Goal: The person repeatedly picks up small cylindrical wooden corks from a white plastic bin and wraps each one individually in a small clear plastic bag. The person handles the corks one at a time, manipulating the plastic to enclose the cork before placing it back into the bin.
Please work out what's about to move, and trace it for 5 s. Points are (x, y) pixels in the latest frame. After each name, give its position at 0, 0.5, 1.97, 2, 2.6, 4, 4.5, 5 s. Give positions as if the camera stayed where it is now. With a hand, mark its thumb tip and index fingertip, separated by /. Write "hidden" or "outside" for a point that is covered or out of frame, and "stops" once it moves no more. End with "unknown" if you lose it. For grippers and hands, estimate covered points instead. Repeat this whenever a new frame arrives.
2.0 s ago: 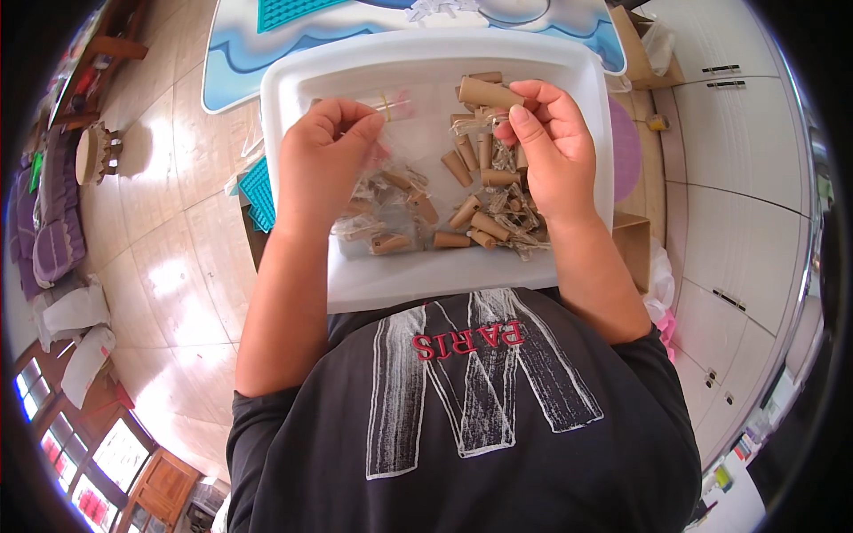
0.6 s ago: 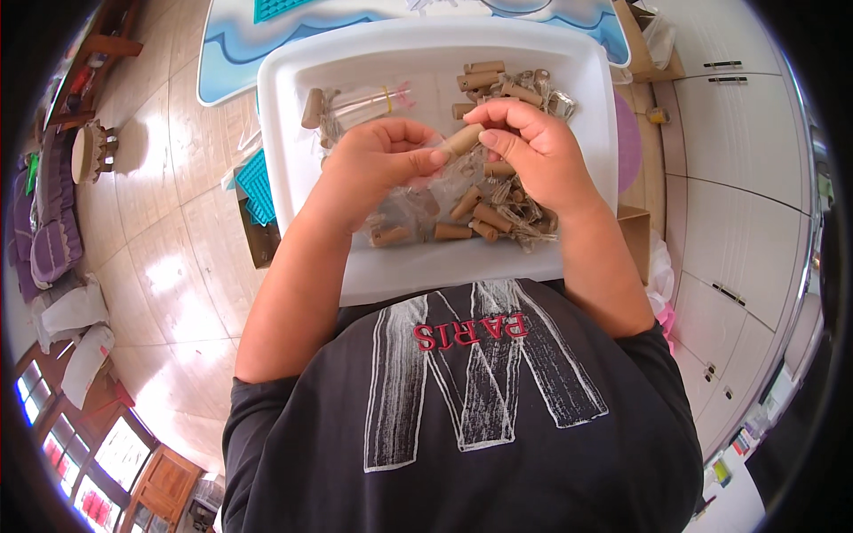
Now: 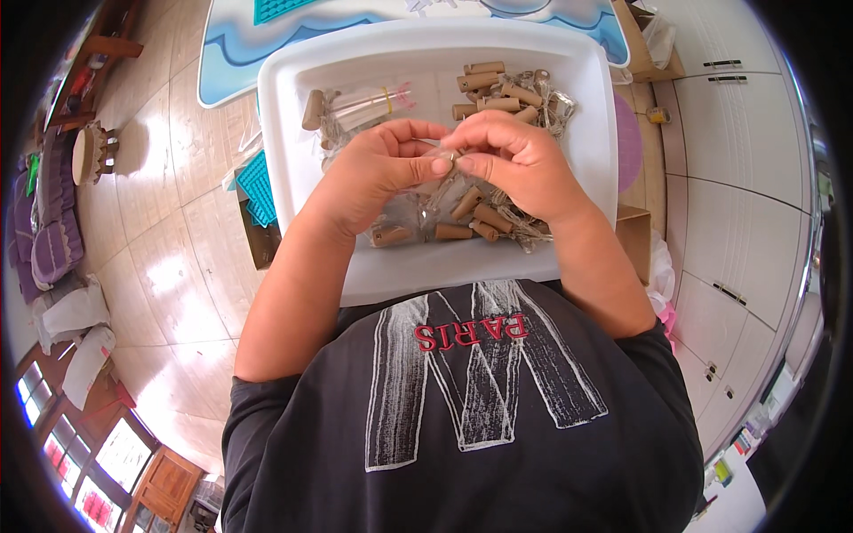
wooden cork with twine and metal charm: (440, 163) (433, 163) (438, 158) (437, 157) (448, 164) (345, 160) stops
small clear plastic bag: (435, 183) (436, 160) (438, 155) (437, 155) (448, 158) (349, 160) stops
wooden cork with twine and metal charm: (492, 217) (492, 217) (492, 217) (492, 217) (492, 217) (500, 225) (500, 221) (469, 155)
left hand: (449, 160)/(448, 135) (439, 127)/(437, 104) (430, 129)/(442, 122) (428, 127)/(438, 121) (427, 122)/(434, 123) (482, 207)/(490, 202) (491, 228)/(495, 210) (472, 174)/(463, 150)
right hand: (465, 152)/(456, 133) (473, 128)/(476, 100) (534, 90)/(521, 95) (522, 99)/(509, 105) (475, 129)/(469, 130) (547, 86)/(530, 85) (547, 85)/(529, 86) (501, 137)/(495, 135)

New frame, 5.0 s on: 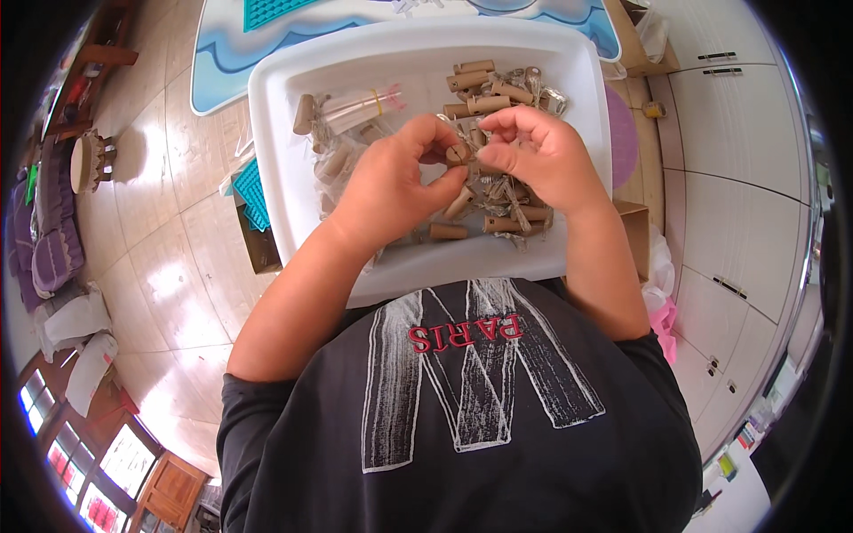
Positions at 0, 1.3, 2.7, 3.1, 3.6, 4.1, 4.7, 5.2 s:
wooden cork with twine and metal charm: (456, 155) (452, 157) (451, 214) (421, 209) (421, 202) (419, 200) (417, 198) (454, 155)
left hand: (461, 174)/(451, 150) (479, 169)/(460, 151) (454, 116)/(486, 147) (466, 134)/(471, 163) (458, 132)/(455, 157) (444, 115)/(468, 134) (443, 136)/(445, 127) (448, 136)/(460, 121)
right hand: (488, 135)/(483, 134) (498, 126)/(502, 121) (494, 135)/(489, 129) (491, 138)/(486, 129) (487, 134)/(483, 128) (489, 130)/(486, 121) (494, 153)/(489, 146) (478, 130)/(474, 122)

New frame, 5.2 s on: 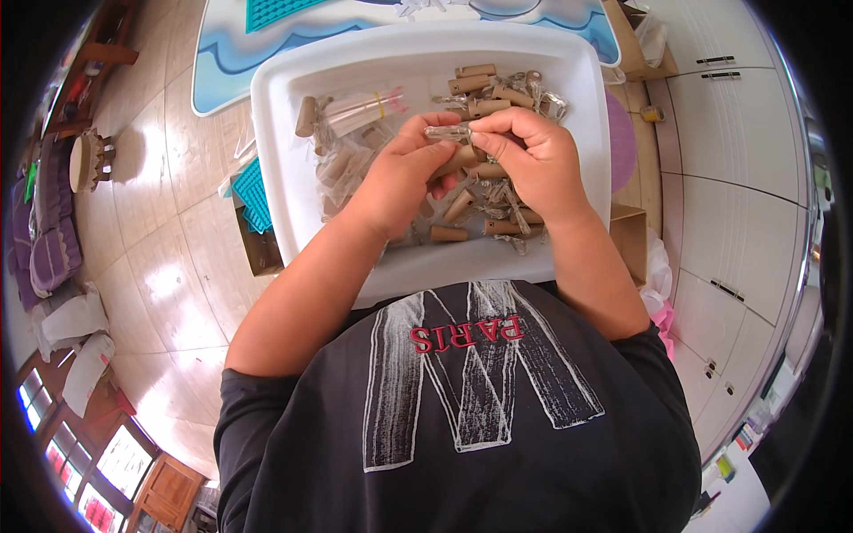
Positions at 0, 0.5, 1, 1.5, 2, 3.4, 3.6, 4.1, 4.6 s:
wooden cork with twine and metal charm: (456, 160) (458, 152) (467, 132) (482, 108) (476, 118) (467, 160) (463, 171) (458, 177) (454, 159)
small clear plastic bag: hidden hidden hidden hidden (342, 116) (392, 180) (416, 195) (421, 219) (421, 205)
banded bundle of clear plastic bags: (361, 111) (361, 111) (361, 111) (363, 109) (343, 111) stops
left hand: (449, 140)/(461, 125) (440, 130)/(452, 110) (445, 129)/(451, 117) (338, 110)/(327, 102) (310, 118)/(319, 98) (400, 138)/(392, 142) (420, 159)/(411, 158) (451, 189)/(455, 183) (448, 175)/(451, 165)
right hand: (479, 135)/(475, 127) (469, 153)/(465, 133) (480, 137)/(481, 114) (511, 111)/(502, 99) (505, 119)/(498, 100) (489, 154)/(478, 139) (486, 161)/(474, 144) (472, 170)/(462, 150) (473, 153)/(475, 131)

